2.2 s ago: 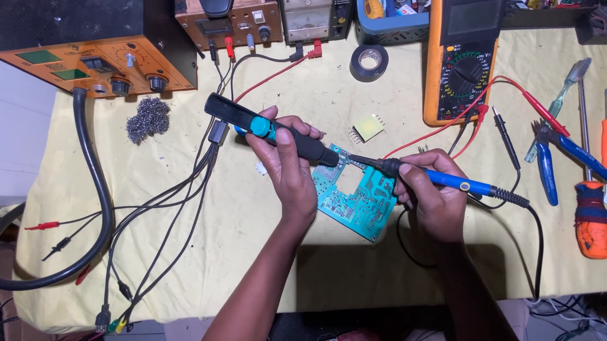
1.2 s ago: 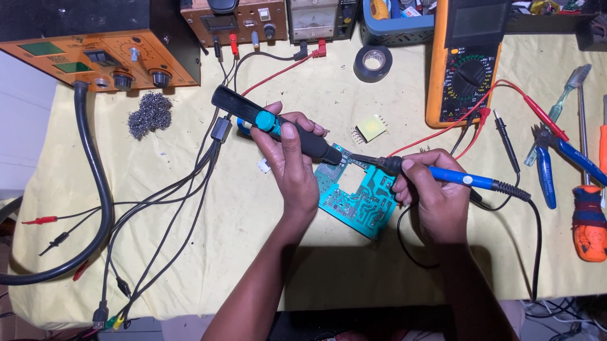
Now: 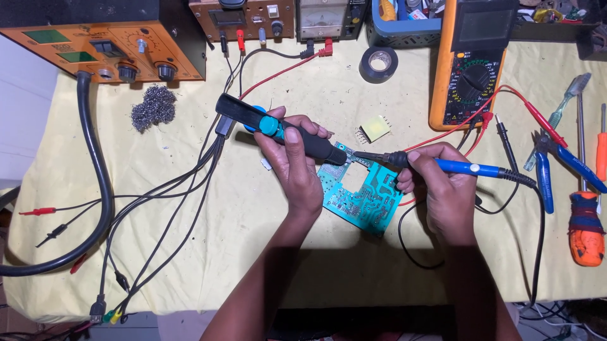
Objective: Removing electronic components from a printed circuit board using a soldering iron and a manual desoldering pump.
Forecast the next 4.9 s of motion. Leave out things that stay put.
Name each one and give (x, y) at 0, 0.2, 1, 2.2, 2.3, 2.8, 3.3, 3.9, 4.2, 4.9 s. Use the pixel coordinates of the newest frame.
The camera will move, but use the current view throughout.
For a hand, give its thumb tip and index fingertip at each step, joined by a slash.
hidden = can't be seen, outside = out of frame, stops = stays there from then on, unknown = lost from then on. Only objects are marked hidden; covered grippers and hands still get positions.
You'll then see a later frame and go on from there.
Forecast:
black and teal desoldering pump: (282, 131) (282, 130) (286, 109) (304, 108) (307, 108) (317, 107) (284, 179) (270, 143) (281, 143) (279, 143)
blue soldering iron: (442, 166) (443, 165) (442, 161) (442, 159) (444, 159) (486, 163) (496, 192) (467, 191) (436, 188) (433, 175)
left hand: (288, 130)/(280, 111) (287, 129)/(281, 109) (293, 111)/(290, 88) (315, 111)/(311, 90) (320, 112)/(316, 91) (330, 113)/(328, 95) (215, 157)/(302, 204) (296, 139)/(271, 122) (304, 135)/(284, 123) (304, 138)/(281, 123)
right hand: (413, 153)/(409, 157) (411, 153)/(406, 156) (407, 153)/(405, 154) (405, 152)/(403, 154) (405, 152)/(403, 153) (467, 146)/(467, 149) (485, 180)/(477, 177) (443, 176)/(441, 175) (404, 172)/(399, 170) (397, 165)/(395, 166)

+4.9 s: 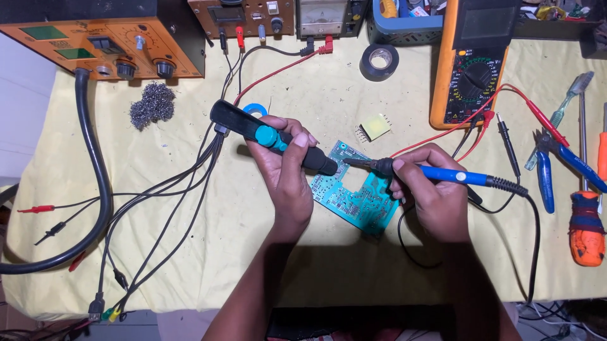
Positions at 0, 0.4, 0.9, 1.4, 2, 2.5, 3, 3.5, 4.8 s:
black and teal desoldering pump: (277, 140) (275, 139) (270, 139) (251, 132) (262, 133) (267, 133) (283, 123) (294, 114) (284, 138)
blue soldering iron: (432, 173) (431, 163) (429, 161) (431, 155) (430, 157) (429, 157) (434, 154) (483, 165) (436, 182)
left hand: (303, 136)/(280, 120) (301, 134)/(278, 119) (294, 130)/(273, 117) (259, 129)/(237, 105) (263, 133)/(247, 107) (270, 132)/(266, 110) (295, 123)/(292, 104) (312, 122)/(305, 98) (302, 132)/(290, 120)
right hand: (396, 163)/(394, 164) (392, 159)/(389, 160) (388, 156)/(386, 159) (391, 152)/(388, 156) (387, 156)/(383, 159) (388, 157)/(384, 160) (390, 153)/(386, 155) (472, 150)/(467, 150) (406, 165)/(403, 161)

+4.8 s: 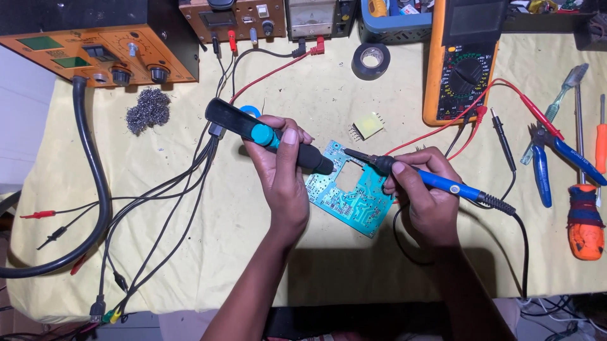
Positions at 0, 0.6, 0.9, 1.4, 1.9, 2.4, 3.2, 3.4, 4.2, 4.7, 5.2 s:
black and teal desoldering pump: (272, 138) (270, 137) (269, 136) (269, 136) (265, 142) (289, 152) (301, 175) (300, 175) (302, 176) (303, 196) (309, 182)
blue soldering iron: (427, 178) (423, 168) (422, 159) (422, 158) (426, 167) (428, 175) (392, 208) (389, 209) (397, 199) (423, 197) (449, 236)
left hand: (290, 132)/(278, 121) (292, 130)/(276, 119) (290, 129)/(275, 119) (290, 129)/(275, 119) (284, 133)/(270, 123) (317, 149)/(312, 142) (310, 182)/(306, 170) (309, 182)/(307, 170) (311, 181)/(309, 169) (321, 200)/(302, 200) (326, 182)/(312, 178)
right hand: (397, 162)/(395, 159) (387, 158)/(387, 157) (384, 152)/(381, 154) (383, 152)/(380, 150) (388, 164)/(387, 153) (396, 167)/(403, 152) (371, 193)/(374, 191) (369, 198)/(369, 192) (370, 193)/(375, 181) (401, 190)/(411, 176) (440, 244)/(451, 220)

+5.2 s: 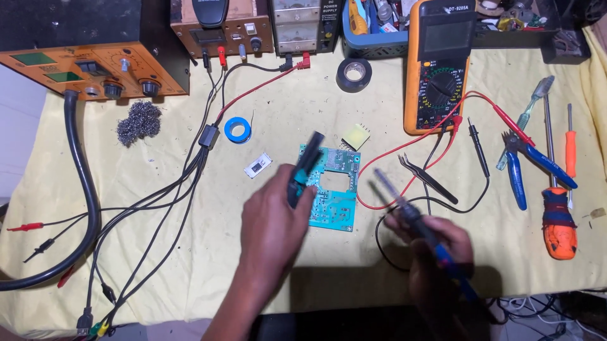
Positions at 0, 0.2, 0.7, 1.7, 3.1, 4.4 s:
black and teal desoldering pump: (295, 188) (339, 222) (293, 224) (284, 197) (249, 154) (289, 167)
blue soldering iron: (429, 237) (480, 225) (452, 217) (434, 211) (431, 207) (429, 208)
green printed circuit board: (328, 188) (325, 187) (310, 176) stops
left hand: (311, 188)/(299, 184) (364, 227)/(345, 192) (303, 226)/(316, 199) (315, 204)/(280, 166) (253, 150)/(251, 127) (300, 170)/(299, 147)
right hand: (420, 244)/(431, 221) (473, 210)/(479, 197) (425, 208)/(425, 197) (396, 202)/(398, 196) (390, 199)/(396, 201) (387, 200)/(389, 195)

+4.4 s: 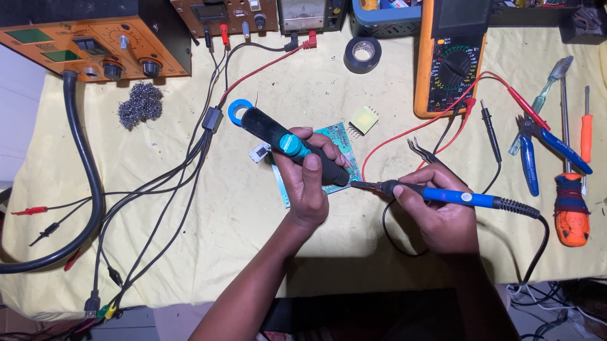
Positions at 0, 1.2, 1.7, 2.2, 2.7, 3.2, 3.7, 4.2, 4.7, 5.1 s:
black and teal desoldering pump: (299, 152) (245, 196) (267, 151) (269, 151) (258, 146) (260, 150) (248, 151) (250, 148) (248, 138) (250, 139)
blue soldering iron: (442, 195) (463, 223) (440, 219) (436, 216) (438, 210) (438, 207) (437, 209) (438, 212) stops
left hand: (310, 155)/(309, 131) (194, 175)/(259, 213) (286, 145)/(280, 141) (284, 142)/(283, 136) (267, 134)/(266, 130) (269, 138)/(266, 134) (252, 140)/(255, 134) (257, 137)/(258, 132) (260, 127)/(259, 122) (266, 128)/(262, 125)
right hand: (398, 187)/(400, 182) (429, 211)/(432, 209) (407, 205)/(411, 204) (400, 200)/(403, 196) (401, 193)/(405, 191) (397, 192)/(401, 191) (397, 193)/(401, 191) (400, 192)/(404, 192) stops

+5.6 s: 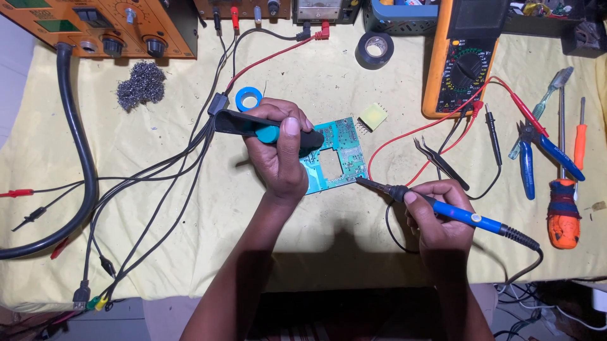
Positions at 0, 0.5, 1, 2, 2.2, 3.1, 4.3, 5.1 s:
black and teal desoldering pump: (271, 132) (268, 131) (266, 131) (264, 130) (262, 126) (306, 145) (342, 169) (271, 194)
blue soldering iron: (447, 210) (441, 218) (439, 221) (438, 220) (439, 218) (440, 217) (444, 216) (469, 220)
left hand: (291, 121)/(287, 116) (286, 119)/(284, 120) (282, 119)/(280, 120) (282, 118)/(278, 118) (279, 118)/(258, 105) (323, 145)/(307, 120) (364, 174)/(351, 151) (246, 181)/(282, 190)
right hand: (408, 194)/(414, 193) (402, 199)/(412, 202) (402, 202)/(410, 202) (399, 202)/(408, 205) (400, 201)/(409, 204) (401, 200)/(409, 202) (404, 195)/(410, 193) (450, 204)/(450, 205)

